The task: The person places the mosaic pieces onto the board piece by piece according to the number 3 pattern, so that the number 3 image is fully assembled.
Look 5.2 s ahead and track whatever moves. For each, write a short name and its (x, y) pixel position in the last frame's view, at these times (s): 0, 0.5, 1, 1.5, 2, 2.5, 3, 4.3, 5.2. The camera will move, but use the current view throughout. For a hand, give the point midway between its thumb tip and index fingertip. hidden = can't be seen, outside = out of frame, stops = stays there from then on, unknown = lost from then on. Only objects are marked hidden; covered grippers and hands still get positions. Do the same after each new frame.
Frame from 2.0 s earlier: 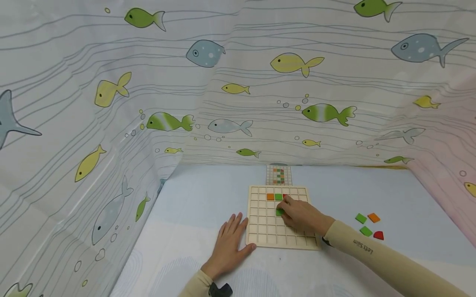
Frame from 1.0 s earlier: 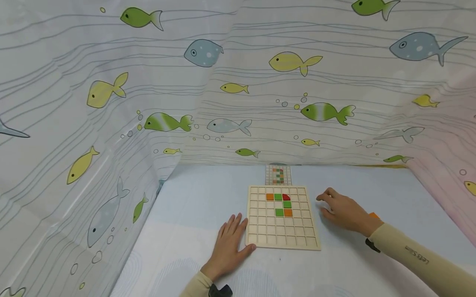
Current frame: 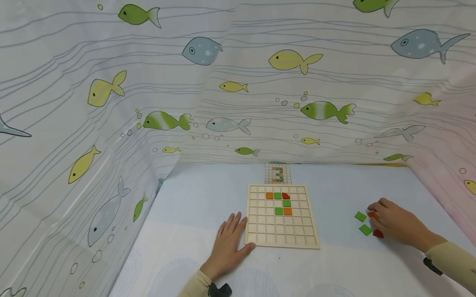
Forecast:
green square mosaic tile: (360, 216) (360, 216) (360, 216) (359, 216) (360, 217) (359, 217) (359, 217) (338, 208) (311, 213)
right hand: (368, 219) (371, 222) (360, 220) (356, 219) (357, 219) (356, 220) (356, 220) (336, 211) (307, 215)

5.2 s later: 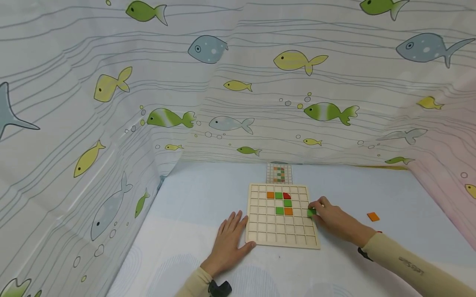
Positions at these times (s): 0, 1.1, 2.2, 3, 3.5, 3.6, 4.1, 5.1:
green square mosaic tile: (312, 213) (290, 218) stops
right hand: (307, 215) (286, 220) (286, 222) (287, 221) (288, 220) (291, 219) (319, 210) (373, 219)

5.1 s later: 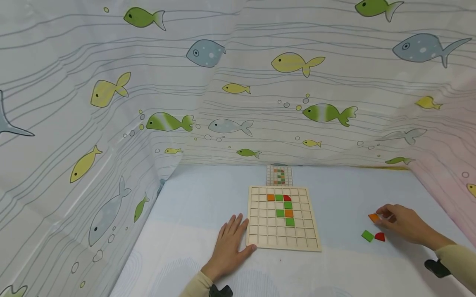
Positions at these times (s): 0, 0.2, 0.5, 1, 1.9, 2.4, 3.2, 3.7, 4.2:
right hand: (374, 220) (376, 223) (377, 231) (376, 239) (380, 238) (380, 244) (380, 244) (382, 245) (377, 241)

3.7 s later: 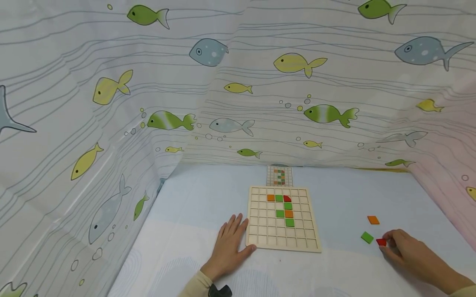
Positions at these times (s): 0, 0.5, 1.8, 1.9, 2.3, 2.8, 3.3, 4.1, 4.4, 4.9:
red quarter-circle mosaic tile: (381, 242) (378, 238) (329, 229) (328, 228) (319, 227) (308, 223) (299, 225) (291, 230) stops
right hand: (381, 246) (377, 243) (328, 233) (327, 232) (317, 231) (306, 227) (296, 228) (289, 233) stops

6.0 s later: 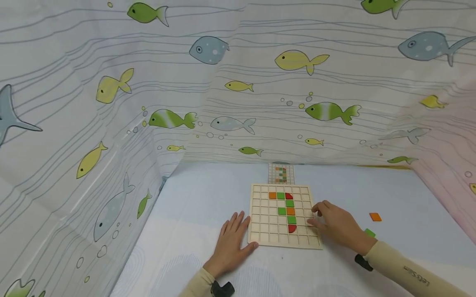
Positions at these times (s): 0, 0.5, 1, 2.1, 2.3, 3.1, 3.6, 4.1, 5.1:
green square mosaic tile: (370, 233) (370, 233) (370, 233) (368, 236) (368, 236) (369, 237) (368, 236) (363, 231) (326, 231)
right hand: (308, 220) (346, 220) (365, 234) (365, 240) (366, 240) (368, 241) (365, 238) (363, 236) (324, 233)

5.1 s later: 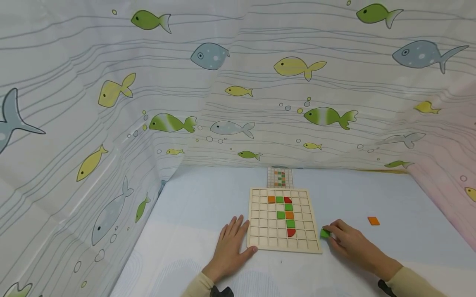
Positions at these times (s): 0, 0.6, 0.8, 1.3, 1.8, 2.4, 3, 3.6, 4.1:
green square mosaic tile: (325, 234) (309, 232) (307, 231) (295, 230) (287, 232) (285, 233) stops
right hand: (323, 237) (306, 234) (302, 233) (292, 233) (285, 233) (281, 234) stops

